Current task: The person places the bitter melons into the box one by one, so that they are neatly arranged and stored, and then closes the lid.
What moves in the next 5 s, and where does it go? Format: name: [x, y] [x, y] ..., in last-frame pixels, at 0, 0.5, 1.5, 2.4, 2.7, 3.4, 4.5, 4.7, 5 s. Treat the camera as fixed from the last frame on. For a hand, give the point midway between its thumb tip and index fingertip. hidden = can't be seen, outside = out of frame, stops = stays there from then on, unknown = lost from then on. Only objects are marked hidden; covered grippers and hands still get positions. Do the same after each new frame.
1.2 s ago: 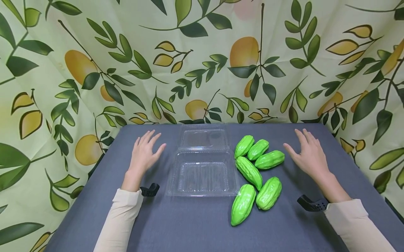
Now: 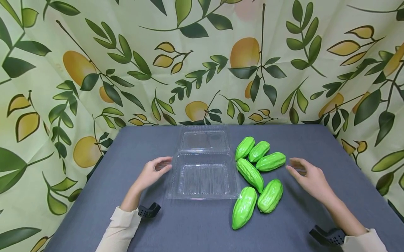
short green bitter melon: [270, 196] [270, 196] [270, 196] [272, 190] [271, 184] [252, 175] [224, 175] [220, 175] [215, 174]
left hand: [172, 163] [172, 167] [173, 173] [175, 170] stops
right hand: [292, 164] [289, 179] [282, 195] [283, 190] [281, 183] [260, 173] [232, 173] [228, 173] [222, 172]

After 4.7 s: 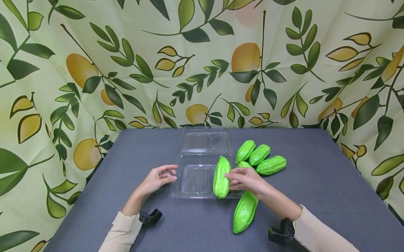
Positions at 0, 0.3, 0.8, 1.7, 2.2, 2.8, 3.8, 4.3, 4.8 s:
short green bitter melon: [222, 178] [216, 177] [207, 177] [197, 175] [194, 175] [189, 177] stops
right hand: [229, 176] [223, 175] [214, 175] [202, 174] [198, 175] [192, 177] [195, 177] [201, 175] [207, 176]

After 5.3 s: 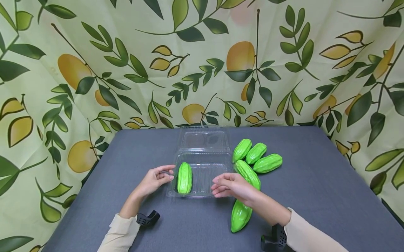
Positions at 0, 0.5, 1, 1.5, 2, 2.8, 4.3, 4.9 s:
pointed green bitter melon: [242, 211] [242, 211] [242, 211] [242, 211] [243, 209] [242, 212] [238, 200] [229, 187]
right hand: [215, 185] [230, 187] [246, 191] [254, 196] [251, 199] [250, 210] [249, 202] [240, 189]

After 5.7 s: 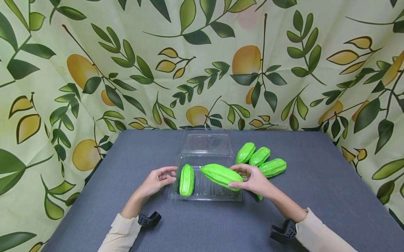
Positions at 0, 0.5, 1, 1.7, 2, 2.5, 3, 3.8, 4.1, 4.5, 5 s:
pointed green bitter melon: [222, 176] [217, 173] [211, 171] [204, 174] [203, 173] [202, 175] [201, 178] stops
right hand: [231, 179] [225, 177] [218, 173] [208, 177] [206, 177] [205, 180] [204, 183] [205, 183] [208, 182] [211, 180] [214, 177]

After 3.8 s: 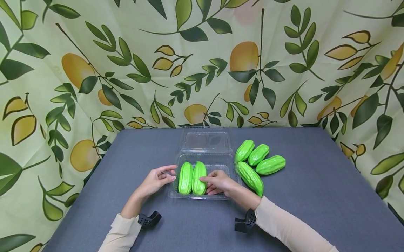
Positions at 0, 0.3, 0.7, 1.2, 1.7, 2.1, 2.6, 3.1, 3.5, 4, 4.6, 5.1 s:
right hand: [205, 181] [207, 180] [210, 178] [213, 175] [222, 172] [231, 171] [242, 168] [249, 169] [255, 167] [255, 174] [255, 182] [257, 181]

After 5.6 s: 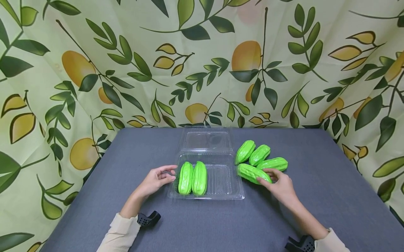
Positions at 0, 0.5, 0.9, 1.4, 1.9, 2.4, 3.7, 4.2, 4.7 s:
ridged green bitter melon: [254, 175] [259, 170] [263, 166] [259, 162] [250, 166] [243, 168] [226, 172] [221, 174] [217, 177]
right hand: [264, 176] [270, 169] [274, 162] [272, 159] [263, 159] [254, 160] [238, 164] [228, 166] [224, 167]

